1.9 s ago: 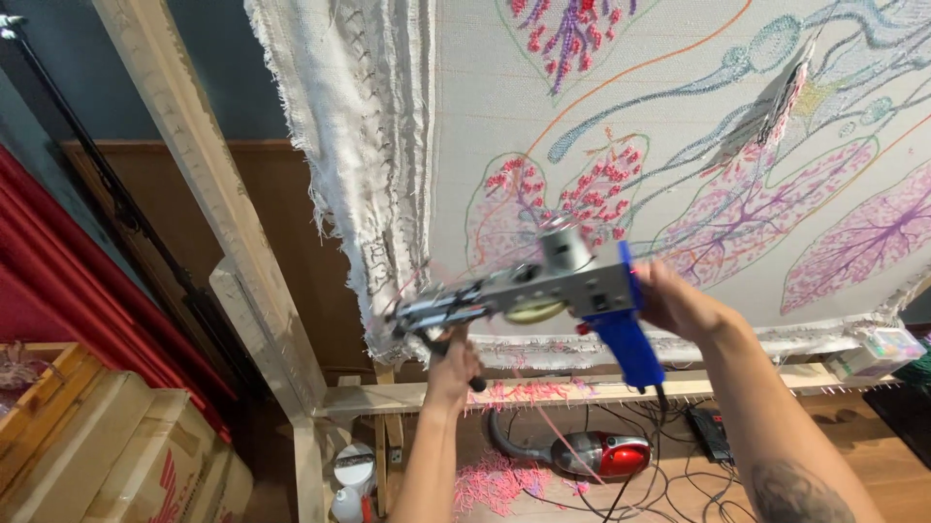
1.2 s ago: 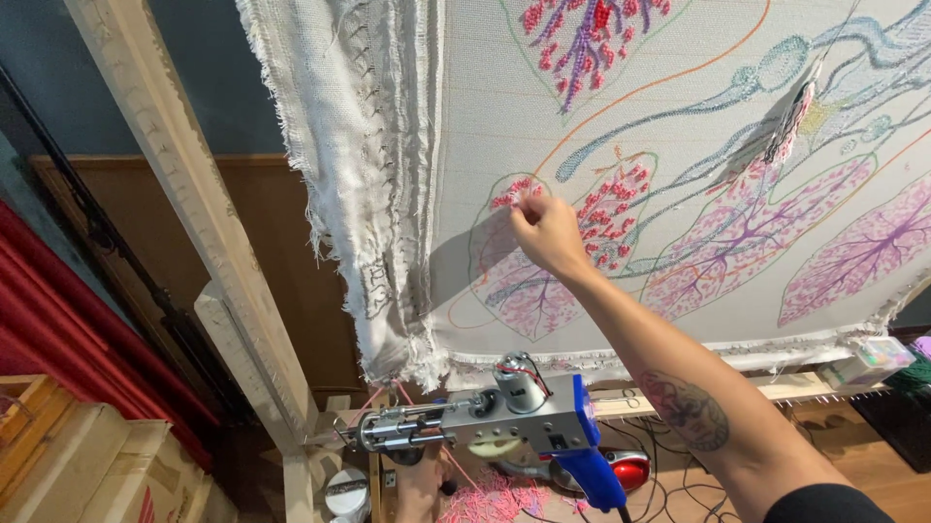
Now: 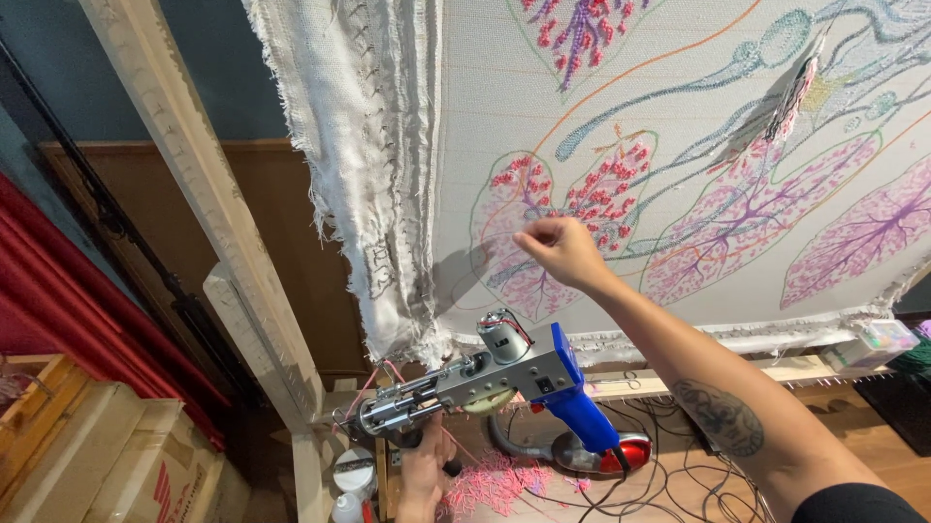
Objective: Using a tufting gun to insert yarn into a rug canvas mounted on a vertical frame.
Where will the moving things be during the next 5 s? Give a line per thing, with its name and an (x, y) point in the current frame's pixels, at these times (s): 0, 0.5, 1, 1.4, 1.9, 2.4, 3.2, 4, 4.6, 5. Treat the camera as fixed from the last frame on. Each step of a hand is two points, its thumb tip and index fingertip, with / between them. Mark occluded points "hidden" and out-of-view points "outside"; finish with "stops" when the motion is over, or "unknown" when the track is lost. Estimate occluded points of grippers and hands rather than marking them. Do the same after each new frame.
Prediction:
silver and blue tufting gun: (487, 381) (489, 392) (481, 391) (577, 335) (672, 337) (694, 332) (663, 314) (689, 318) (689, 312) (694, 307)
pink yarn strand: (463, 447) (471, 454) (468, 445) (536, 437) (576, 428) (594, 432) (592, 433) (588, 442) (603, 434) (604, 432)
left hand: (439, 419)/(436, 453) (439, 425)/(441, 449) (429, 450)/(438, 453) (490, 372)/(499, 368) (559, 373)/(570, 369) (578, 347)/(580, 342) (556, 347)/(560, 335) (585, 390)/(576, 387) (591, 361)/(593, 353) (585, 353)/(595, 346)
right hand: (517, 238)/(518, 248) (504, 223)/(504, 238) (618, 387)/(564, 391) (629, 402)/(632, 395) (721, 399)/(712, 401) (745, 406)/(701, 378) (728, 354)/(695, 357) (761, 370)/(701, 363) (749, 369)/(700, 359) (750, 362)/(701, 353)

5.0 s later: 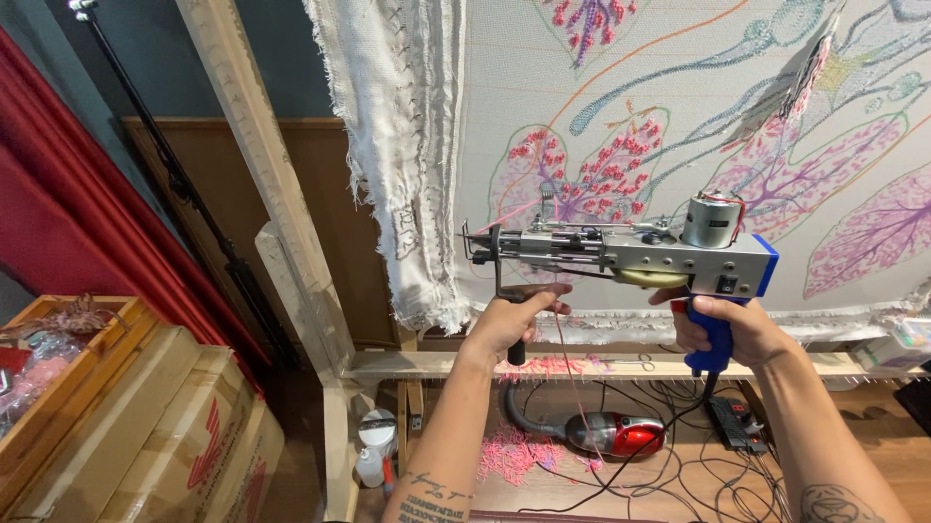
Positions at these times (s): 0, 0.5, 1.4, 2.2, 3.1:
silver and blue tufting gun: (652, 259) (654, 252) (662, 228) (675, 224) (652, 262)
pink yarn strand: (566, 366) (570, 364) (571, 333) (581, 324) (593, 358)
left hand: (552, 297)/(564, 294) (559, 293)/(568, 295) (571, 258)/(578, 261) (582, 255)/(590, 259) (589, 268)/(579, 259)
right hand: (697, 306)/(661, 304) (706, 298)/(667, 302) (707, 292)/(683, 287) (718, 293)/(691, 285) (691, 328)/(681, 304)

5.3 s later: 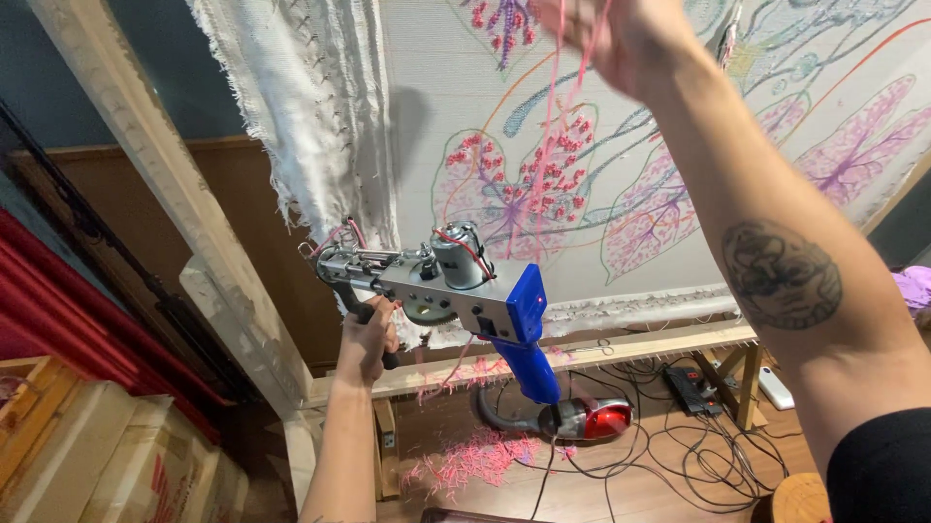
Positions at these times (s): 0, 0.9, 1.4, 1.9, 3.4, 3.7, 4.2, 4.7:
silver and blue tufting gun: (433, 291) (532, 263) (616, 260) (616, 281) (562, 328) (564, 324) (586, 316) (578, 316)
pink yarn strand: (550, 116) (473, 369) (505, 364) (532, 355) (489, 397) (486, 398) (499, 390) (503, 384)
left hand: (387, 298)/(395, 302) (458, 288)/(468, 287) (522, 276)/(524, 274) (545, 282)/(544, 286) (492, 319)/(494, 323) (490, 310)/(500, 311) (515, 318)/(514, 314) (510, 312)/(512, 318)
right hand: outside (572, 309)/(570, 306) (647, 318)/(649, 332) (652, 344)/(647, 347) (598, 391)/(588, 377) (600, 393)/(591, 375) (621, 385)/(620, 360) (618, 388)/(602, 358)

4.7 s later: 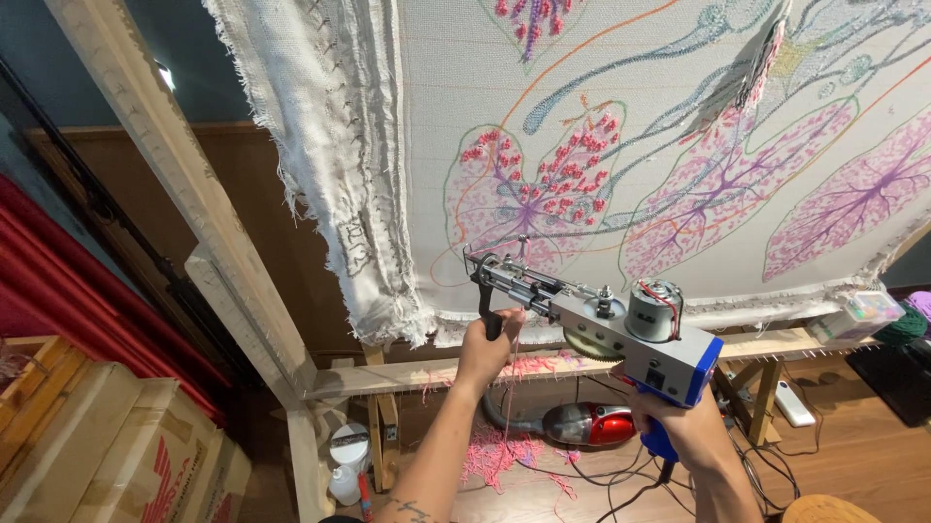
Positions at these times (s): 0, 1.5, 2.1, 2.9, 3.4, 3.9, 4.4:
silver and blue tufting gun: (596, 323) (598, 251) (588, 241) (545, 203) (568, 206) (628, 222) (615, 228)
pink yarn strand: (511, 389) (505, 327) (505, 325) (490, 305) (498, 308) (514, 322) (513, 333)
left hand: (522, 313)/(524, 318) (516, 244)/(522, 250) (508, 239)/(511, 248) (502, 204)/(505, 214) (508, 224)/(517, 216) (542, 236)/(542, 245) (534, 265)/(527, 272)
right hand: (636, 404)/(620, 370) (623, 331)/(617, 297) (615, 323)/(615, 280) (557, 275)/(545, 256) (586, 273)/(580, 261) (654, 311)/(639, 277) (644, 320)/(627, 284)

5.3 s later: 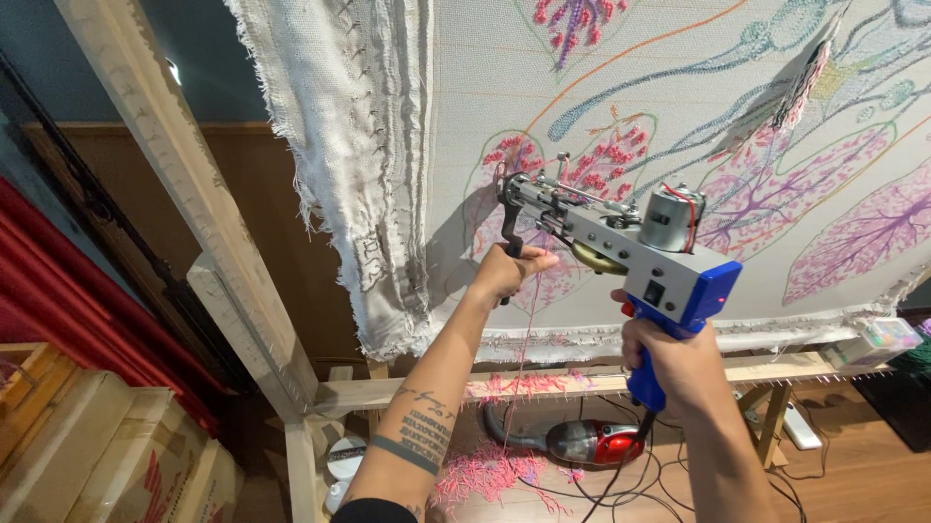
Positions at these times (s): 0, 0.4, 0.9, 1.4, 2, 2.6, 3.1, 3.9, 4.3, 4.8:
silver and blue tufting gun: (605, 240) (587, 235) (601, 225) (666, 258) (674, 264) (649, 254) (596, 243) (602, 229) (660, 257) (687, 273)
pink yarn strand: (525, 346) (519, 336) (551, 327) (544, 353) (549, 359) (540, 351) (527, 339) (523, 333) (544, 353) (560, 365)
left hand: (550, 262)/(545, 256) (542, 245)/(536, 239) (548, 241)/(540, 232) (576, 261)/(584, 267) (583, 282)/(572, 288) (577, 280)/(571, 282) (551, 254)/(545, 255) (546, 239)/(540, 234) (579, 260)/(582, 273) (588, 288)/(578, 298)
right hand: (631, 331)/(620, 297) (600, 322)/(590, 298) (615, 309)/(606, 284) (698, 354)/(674, 316) (708, 362)/(684, 322) (677, 346)/(656, 312) (606, 335)/(601, 301) (610, 316)/(604, 290) (690, 351)/(676, 322) (719, 372)/(698, 333)

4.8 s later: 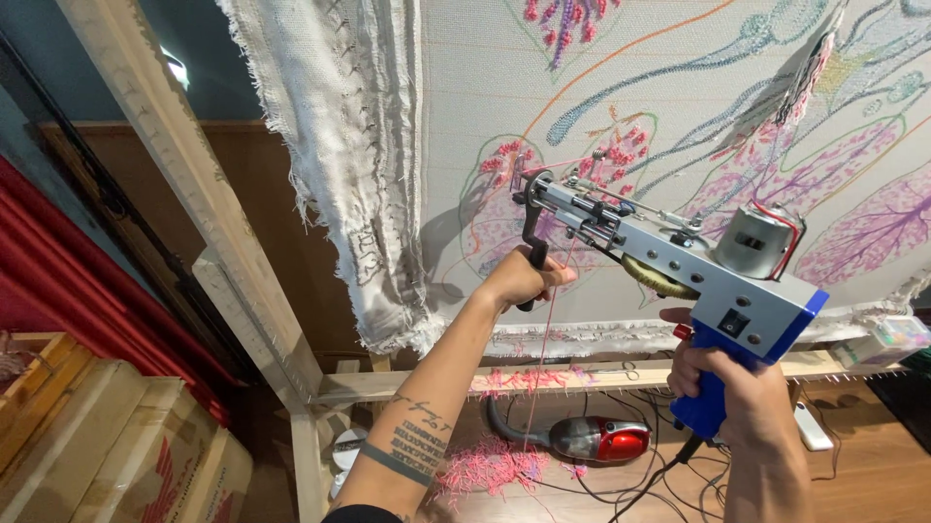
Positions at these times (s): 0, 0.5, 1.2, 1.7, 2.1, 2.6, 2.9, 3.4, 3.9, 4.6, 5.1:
silver and blue tufting gun: (666, 259) (656, 253) (627, 242) (579, 227) (582, 213) (614, 226) (655, 244) (680, 255) (659, 256) (631, 239) (578, 230)
pink yarn strand: (544, 352) (547, 349) (532, 339) (519, 322) (519, 311) (546, 317) (547, 329) (552, 338) (553, 347) (541, 335) (527, 318)
left hand: (572, 276)/(562, 286) (570, 278)/(567, 277) (565, 265)/(559, 262) (538, 238)/(532, 234) (544, 225)/(537, 229) (556, 241)/(560, 229) (574, 258)/(577, 256) (580, 263)/(577, 263) (575, 279)/(570, 280) (570, 266)/(562, 265) (547, 236)/(548, 236)
right hand: (693, 355)/(675, 317) (685, 348)/(669, 310) (647, 328)/(633, 296) (588, 311)/(581, 286) (589, 295)/(586, 272) (632, 312)/(620, 276) (679, 337)/(668, 308) (694, 354)/(676, 307) (689, 349)/(671, 313) (651, 325)/(635, 296) (601, 317)/(596, 280)

